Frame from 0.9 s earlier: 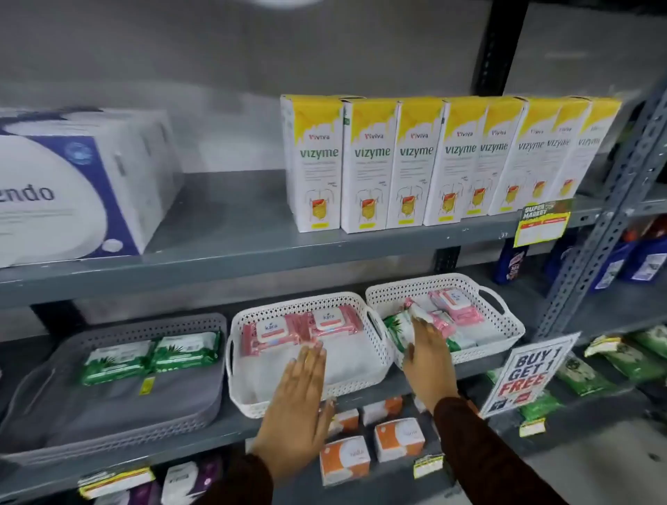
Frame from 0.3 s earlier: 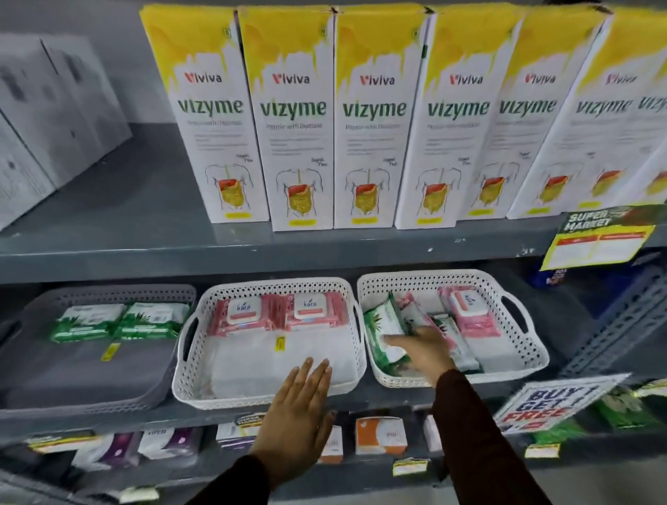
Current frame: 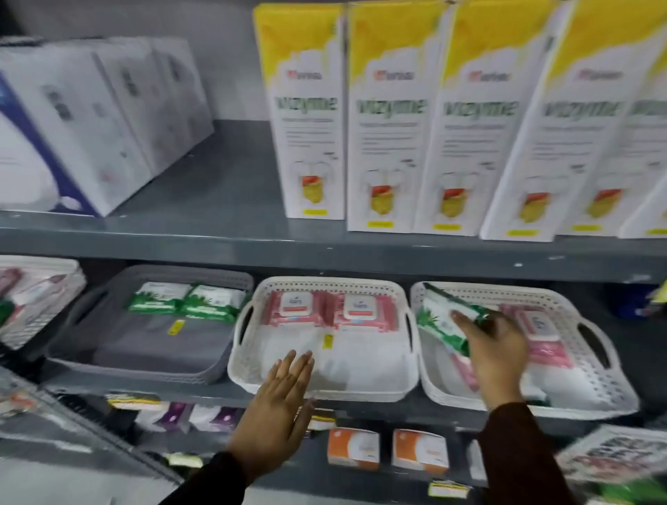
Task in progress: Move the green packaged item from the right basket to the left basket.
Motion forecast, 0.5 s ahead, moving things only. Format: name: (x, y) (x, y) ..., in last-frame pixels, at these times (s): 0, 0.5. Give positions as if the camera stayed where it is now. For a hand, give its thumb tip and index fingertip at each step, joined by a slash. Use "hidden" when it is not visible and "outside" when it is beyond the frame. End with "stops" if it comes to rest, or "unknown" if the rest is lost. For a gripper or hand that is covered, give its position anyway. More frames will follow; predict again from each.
green wipes pack: (450, 318) (205, 312)
left hand: (312, 399)/(312, 357) (177, 400)/(187, 368)
right hand: (453, 313)/(465, 319) (216, 313)/(219, 302)

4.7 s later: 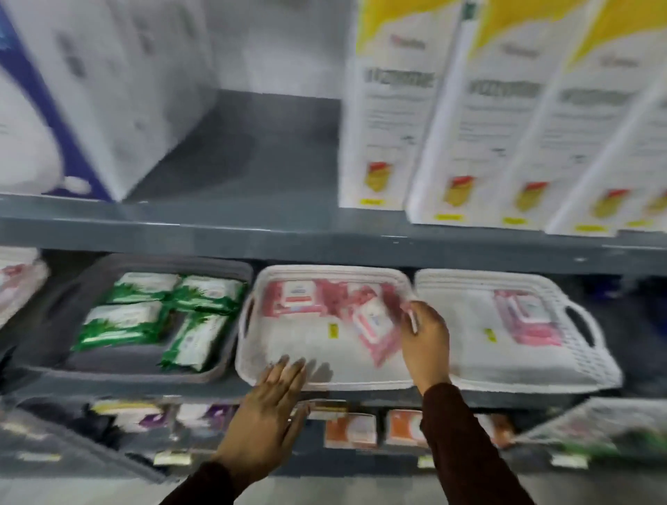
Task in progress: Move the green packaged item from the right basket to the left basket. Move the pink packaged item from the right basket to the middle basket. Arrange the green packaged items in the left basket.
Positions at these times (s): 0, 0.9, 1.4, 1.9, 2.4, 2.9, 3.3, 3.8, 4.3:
green wipes pack: (196, 339) (196, 339) (196, 339) (196, 339) (188, 338) (181, 337) (192, 324) stops
green wipes pack: (123, 324) (123, 324) (123, 324) (123, 324) (132, 318) (130, 323) (132, 317) (133, 318) (149, 321)
pink wipes pack: (527, 317) (475, 290) (303, 322) (292, 320) (304, 330) stops
left hand: (306, 405)/(304, 370) (322, 410)/(314, 374) (318, 405)/(314, 374) (229, 363)/(230, 331) (116, 337)/(128, 307) (107, 332)/(132, 297) (113, 330)/(140, 293) (116, 337)/(146, 300) (154, 288)/(160, 272)
right hand: (405, 320)/(401, 312) (473, 314)/(495, 303) (310, 347)/(326, 307) (284, 325)/(284, 309) (160, 335)/(211, 323) (184, 363)/(175, 338) (198, 339)/(188, 305) (199, 337)/(183, 307) (185, 299)/(206, 278)

